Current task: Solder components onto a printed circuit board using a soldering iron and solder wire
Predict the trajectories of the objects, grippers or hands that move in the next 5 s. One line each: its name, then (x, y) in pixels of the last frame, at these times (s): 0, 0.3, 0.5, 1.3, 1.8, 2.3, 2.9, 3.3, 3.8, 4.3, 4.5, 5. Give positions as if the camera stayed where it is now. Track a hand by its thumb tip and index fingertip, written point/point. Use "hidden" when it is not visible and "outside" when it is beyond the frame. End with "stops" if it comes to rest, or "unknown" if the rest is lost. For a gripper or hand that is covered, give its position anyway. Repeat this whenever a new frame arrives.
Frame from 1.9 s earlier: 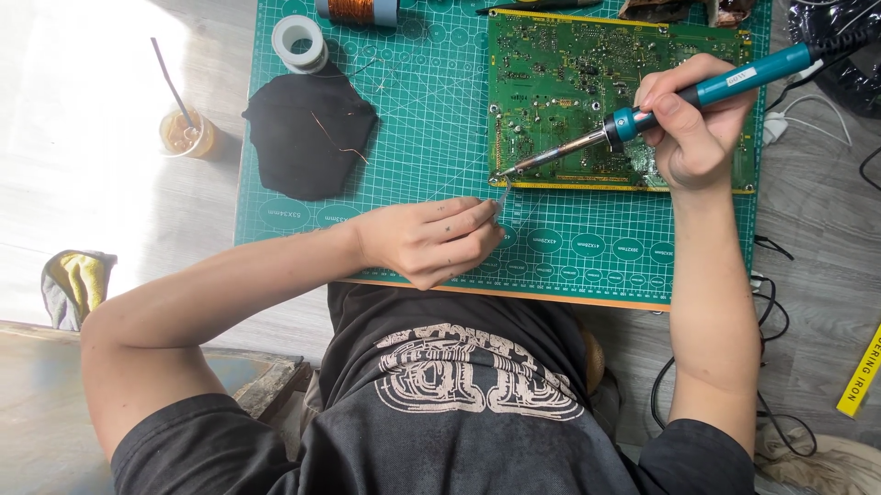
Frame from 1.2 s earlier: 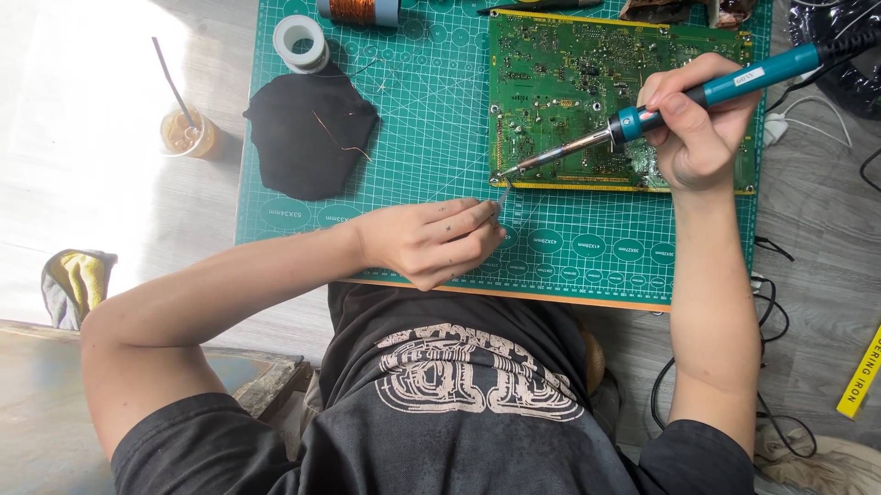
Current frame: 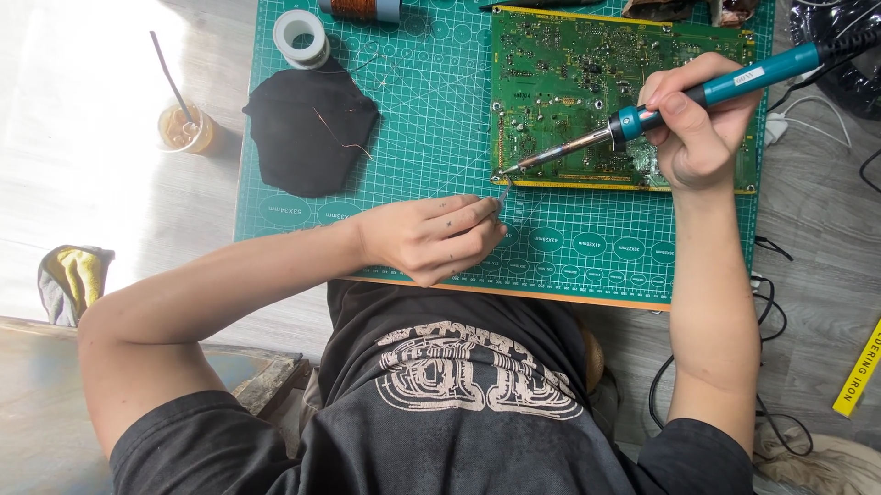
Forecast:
teal-handled soldering iron: (654, 115) (655, 115) (650, 115) (655, 116) (663, 112) (711, 77) (751, 52) (749, 55) (763, 55) (831, 45) (845, 47) (860, 54)
metal tweezers: (498, 210) (498, 211) (499, 211) (499, 210) (499, 210) (503, 210) (512, 217) (519, 217) (494, 182) (445, 100) (437, 91) (484, 136)
left hand: (491, 222)/(504, 223) (491, 222)/(505, 223) (492, 222)/(506, 223) (493, 220)/(504, 221) (492, 221)/(503, 222) (493, 217)/(504, 220) (491, 221)/(502, 224) (494, 220)/(505, 221) (477, 185)/(483, 185) (433, 100)/(423, 101) (427, 91)/(423, 78) (371, 404)/(317, 389)
right hand: (665, 98)/(668, 98) (665, 98)/(668, 98) (660, 98)/(662, 98) (666, 99)/(667, 100) (678, 94)/(681, 94) (751, 49)/(749, 55) (797, 28)/(774, 42) (794, 29)/(768, 46) (810, 35)/(785, 42) outside/(850, 32) outside/(863, 36) outside/(874, 42)

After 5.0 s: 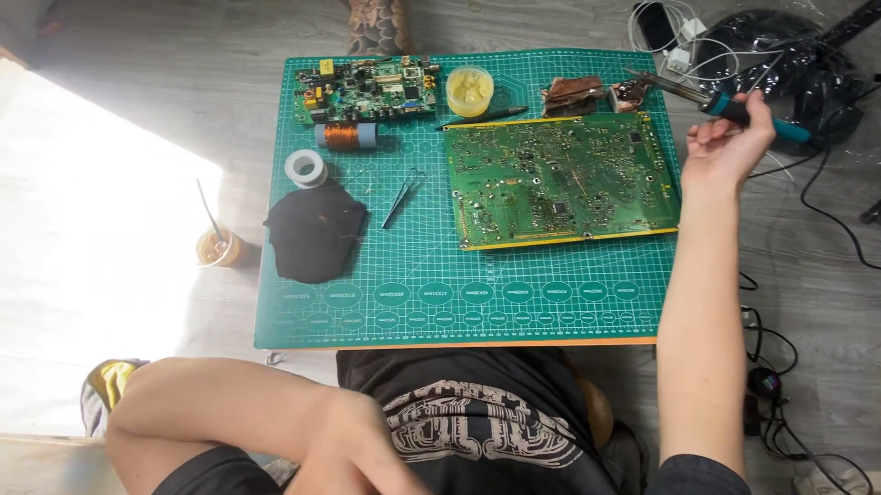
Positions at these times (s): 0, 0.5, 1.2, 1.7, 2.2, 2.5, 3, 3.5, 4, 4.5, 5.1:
metal tweezers: (399, 201) (399, 201) (399, 201) (399, 201) (399, 201) (399, 201) (399, 201) (399, 201) (399, 201) (399, 201) (383, 169)
left hand: (386, 478)/(333, 467) (382, 493)/(346, 478) (371, 483)/(338, 476) (399, 372)/(393, 376) (422, 182)/(425, 146) (441, 170)/(430, 139) (442, 169)/(442, 141) (438, 169)/(433, 134) (405, 172)/(409, 132) (370, 160)/(385, 125) (390, 170)/(383, 168)

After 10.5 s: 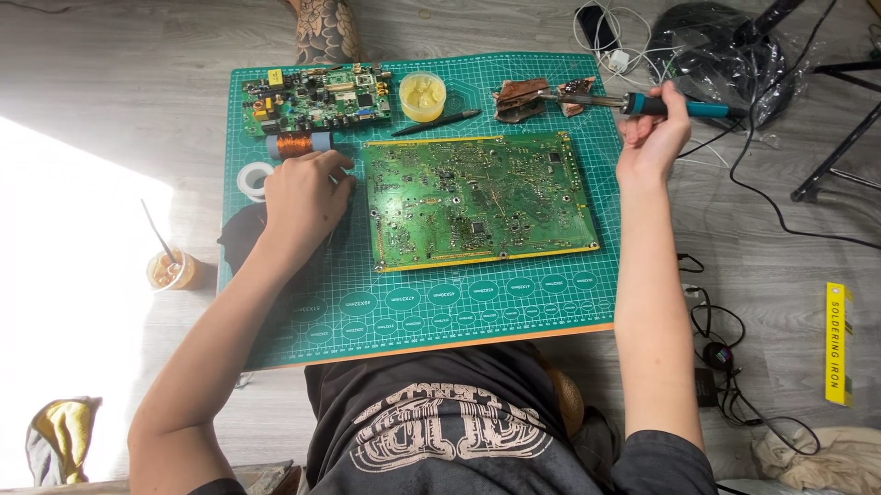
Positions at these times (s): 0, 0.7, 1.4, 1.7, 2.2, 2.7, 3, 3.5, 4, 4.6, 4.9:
metal tweezers: hidden hidden (343, 218) (343, 218) (343, 218) (339, 179) (339, 174) (341, 169) (350, 175) (347, 170) (351, 168)
left hand: (344, 183)/(346, 164) (349, 173)/(352, 158) (345, 165)/(352, 155) (347, 165)/(349, 155) (344, 176)/(350, 148) (344, 176)/(352, 149) (340, 183)/(354, 143) (344, 184)/(346, 131) (348, 185)/(353, 152) (349, 176)/(345, 154) (355, 170)/(355, 149)

